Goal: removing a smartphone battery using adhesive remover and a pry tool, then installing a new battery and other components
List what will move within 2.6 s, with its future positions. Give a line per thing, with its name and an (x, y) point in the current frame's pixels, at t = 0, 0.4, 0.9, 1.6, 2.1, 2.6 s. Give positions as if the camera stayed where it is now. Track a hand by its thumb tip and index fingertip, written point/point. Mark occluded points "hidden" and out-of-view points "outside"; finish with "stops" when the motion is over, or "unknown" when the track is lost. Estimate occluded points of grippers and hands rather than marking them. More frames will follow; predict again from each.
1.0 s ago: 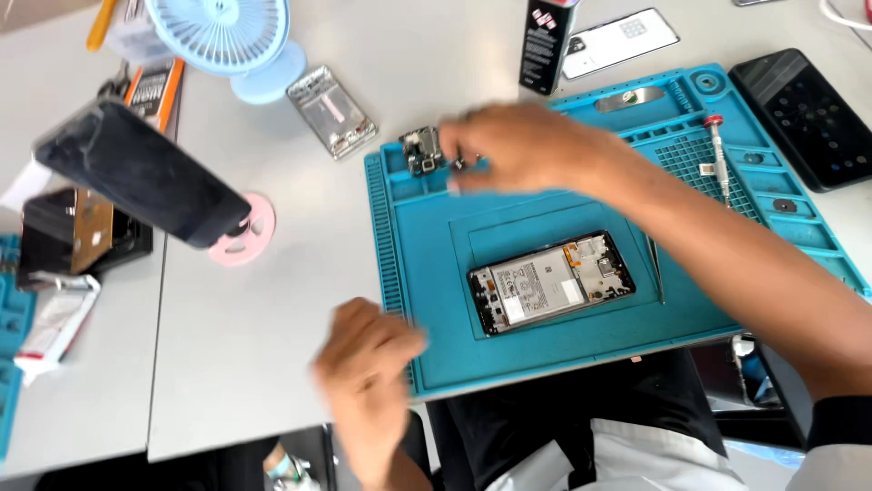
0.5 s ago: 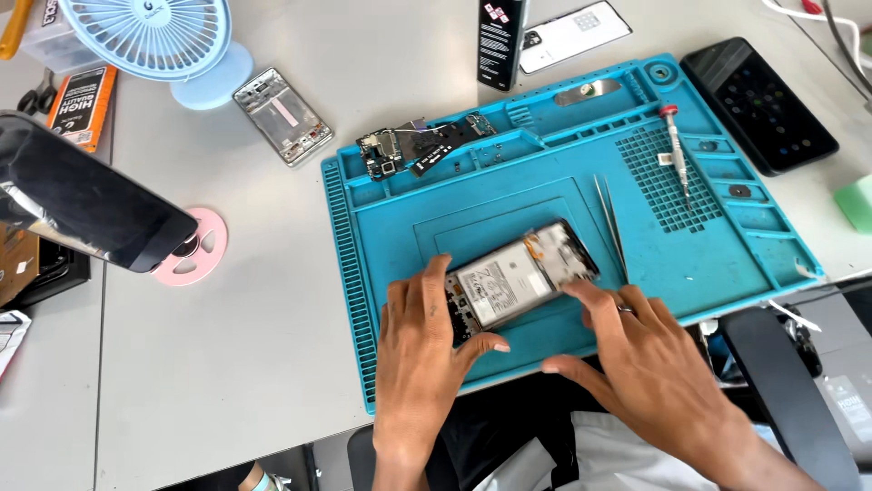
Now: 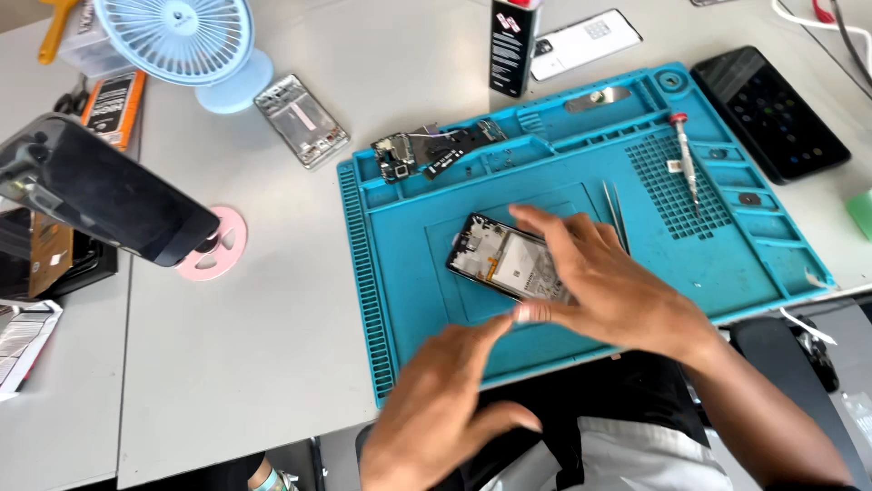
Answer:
opened smartphone with exposed battery: (520, 265) (513, 284) stops
phone motherboard with attached cable: (401, 154) (401, 154) (394, 152) (392, 145) (390, 91) (508, 74)
left hand: (537, 424)/(495, 307) (367, 319)/(382, 329) (301, 343)/(313, 354) (317, 313)/(322, 342) (323, 305)/(323, 342) (474, 340)/(444, 267)
right hand: (517, 313)/(510, 214) (481, 259)/(435, 189) (410, 180)/(370, 124) (409, 168)/(369, 121) (412, 118)/(393, 75) (552, 107)/(529, 19)

